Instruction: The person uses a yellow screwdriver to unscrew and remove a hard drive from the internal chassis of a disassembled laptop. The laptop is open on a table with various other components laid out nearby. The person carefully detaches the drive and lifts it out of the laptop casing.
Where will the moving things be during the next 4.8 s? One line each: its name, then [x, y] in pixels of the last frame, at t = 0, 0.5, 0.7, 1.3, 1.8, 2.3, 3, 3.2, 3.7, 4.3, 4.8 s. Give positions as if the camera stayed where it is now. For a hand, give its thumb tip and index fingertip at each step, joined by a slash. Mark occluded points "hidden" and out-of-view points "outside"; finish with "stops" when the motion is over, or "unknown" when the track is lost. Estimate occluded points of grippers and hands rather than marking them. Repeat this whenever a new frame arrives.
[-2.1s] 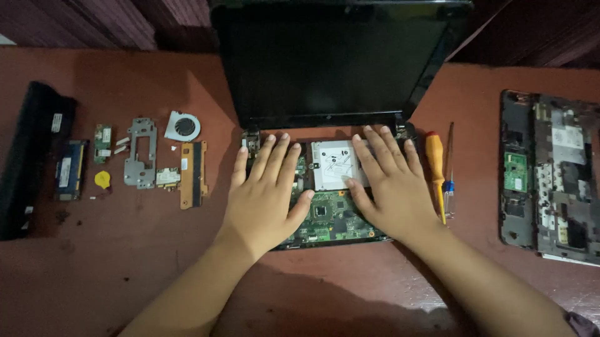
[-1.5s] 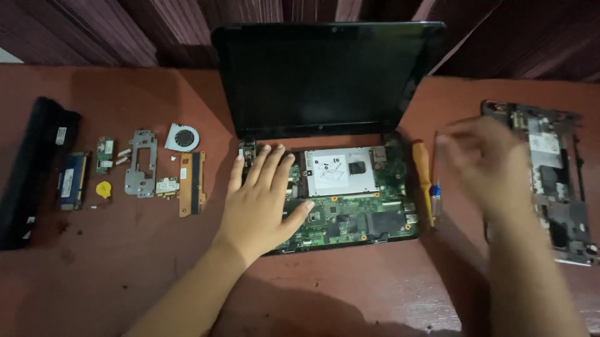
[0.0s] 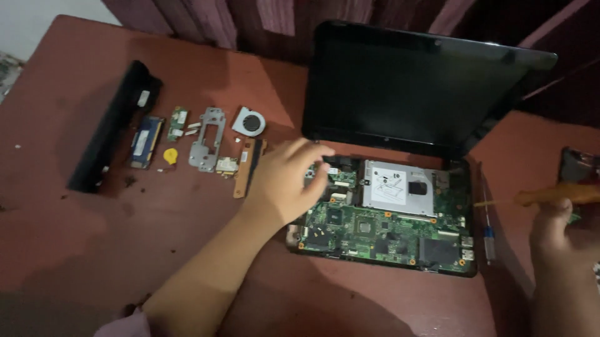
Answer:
yellow screwdriver with red cap: [544, 196] [544, 186] [558, 176] outside [551, 191] [526, 185] [488, 187] [484, 188] [534, 172] [526, 179] [518, 172]
left hand: [324, 163]/[331, 153] [334, 169]/[338, 160] [333, 168]/[341, 159] [346, 190]/[347, 175] [334, 183]/[323, 177] [346, 200]/[344, 155] [344, 202]/[341, 165] [350, 208]/[340, 176] [329, 210]/[343, 181] [357, 237]/[360, 181] [356, 229]/[361, 183]
right hand: [557, 197]/[574, 182] [559, 185]/[556, 174] [558, 187]/outside outside [543, 184]/[561, 162] [509, 175]/[515, 165] [472, 189]/[474, 179] [469, 191]/[472, 179] [530, 179]/[541, 177] [516, 173]/[550, 163] [498, 169]/[560, 147]

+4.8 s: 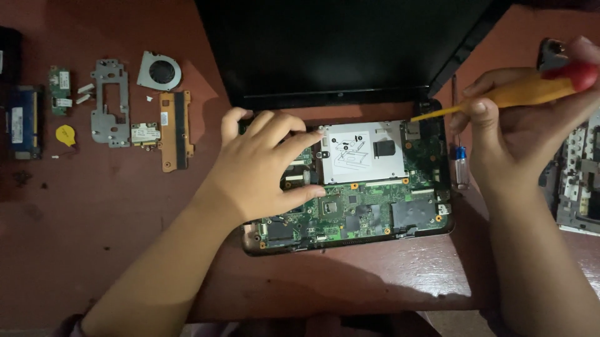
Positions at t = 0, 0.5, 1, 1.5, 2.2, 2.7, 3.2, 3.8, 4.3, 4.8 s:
yellow screwdriver with red cap: [506, 95] [475, 80] [493, 79] [499, 74] [479, 89] [483, 65] [485, 74] [490, 81] [495, 87] [494, 78]
right hand: [478, 92]/[561, 48] [431, 95]/[515, 34] [479, 78]/[540, 40] [490, 70]/[548, 26] [466, 93]/[522, 41] [504, 64]/outside [508, 71]/[541, 19] [538, 69]/[540, 48] [522, 85]/[547, 61] [518, 64]/[554, 43]

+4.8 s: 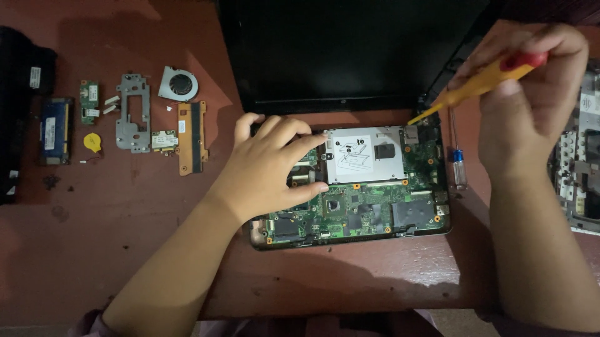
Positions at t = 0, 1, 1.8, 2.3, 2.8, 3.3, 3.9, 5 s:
right hand: [497, 72]/[527, 54] [489, 80]/[525, 56] [493, 73]/[532, 36] [506, 77]/[538, 35] [512, 60]/[536, 41] [494, 71]/[536, 39] [481, 77]/[525, 45] [491, 68]/[531, 31]

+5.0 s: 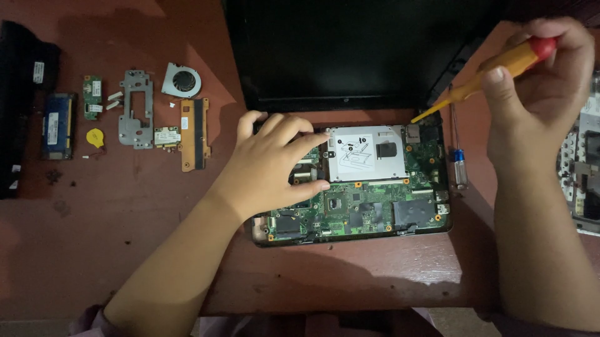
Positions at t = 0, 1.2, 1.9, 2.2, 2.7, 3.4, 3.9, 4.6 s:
yellow screwdriver with red cap: [486, 79] [425, 119] [436, 110] [465, 99] [553, 131] [500, 146] [500, 144] [484, 135]
left hand: [324, 185]/[324, 136] [335, 164]/[331, 163] [159, 106]/[167, 102] [162, 110]/[170, 105] [295, 160]/[288, 100] [322, 193]/[326, 137] stops
right hand: [495, 69]/[535, 32] [458, 109]/[479, 76] [472, 101]/[495, 71] [505, 89]/[521, 65] [594, 142]/outside [489, 150]/[542, 124] [488, 149]/[542, 123] [498, 138]/[515, 112]

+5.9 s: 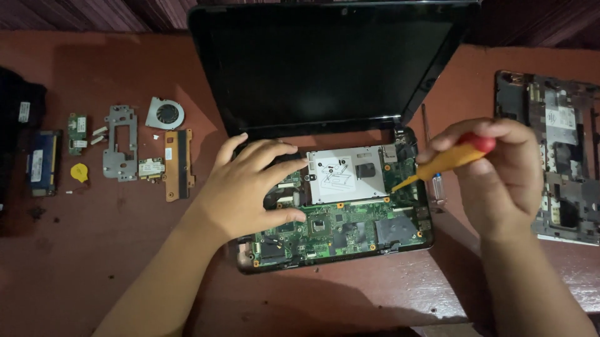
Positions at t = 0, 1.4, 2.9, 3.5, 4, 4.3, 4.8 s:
right hand: [474, 160]/[477, 138] [488, 166]/[493, 147] [473, 160]/[489, 130] [488, 162]/[494, 142] [456, 166]/[485, 146] [446, 164]/[488, 140] [474, 162]/[490, 124]

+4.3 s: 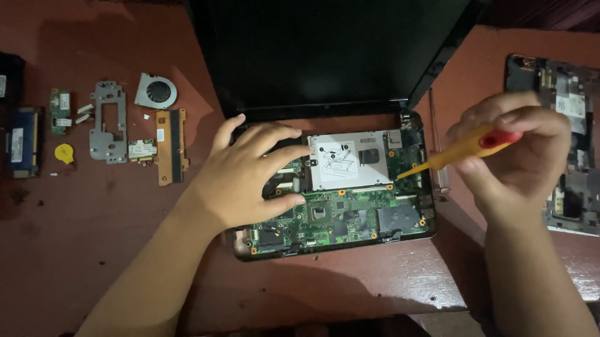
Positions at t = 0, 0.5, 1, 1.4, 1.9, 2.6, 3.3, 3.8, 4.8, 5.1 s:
yellow screwdriver with red cap: [459, 152] [463, 148] [463, 146] [484, 143] [425, 158] [457, 136] [465, 131] [357, 127] [350, 130] [337, 139]
tiny screw: hidden hidden hidden [396, 169] [333, 188] [223, 156] [127, 128] stops
left hand: [301, 199]/[309, 151] [301, 199]/[309, 151] [300, 198]/[309, 150] [311, 214]/[308, 145] [338, 195]/[332, 182] [140, 121]/[142, 111] [127, 96]/[122, 77] [293, 187]/[289, 149] stops
right hand: [456, 152]/[505, 126] [486, 150]/[508, 109] [490, 138]/[507, 117] [504, 143]/[556, 123] [459, 160]/[499, 135] [501, 137]/[492, 123] [516, 134]/[506, 109] [364, 133]/[391, 95] [353, 132]/[382, 93] [331, 150]/[350, 99]

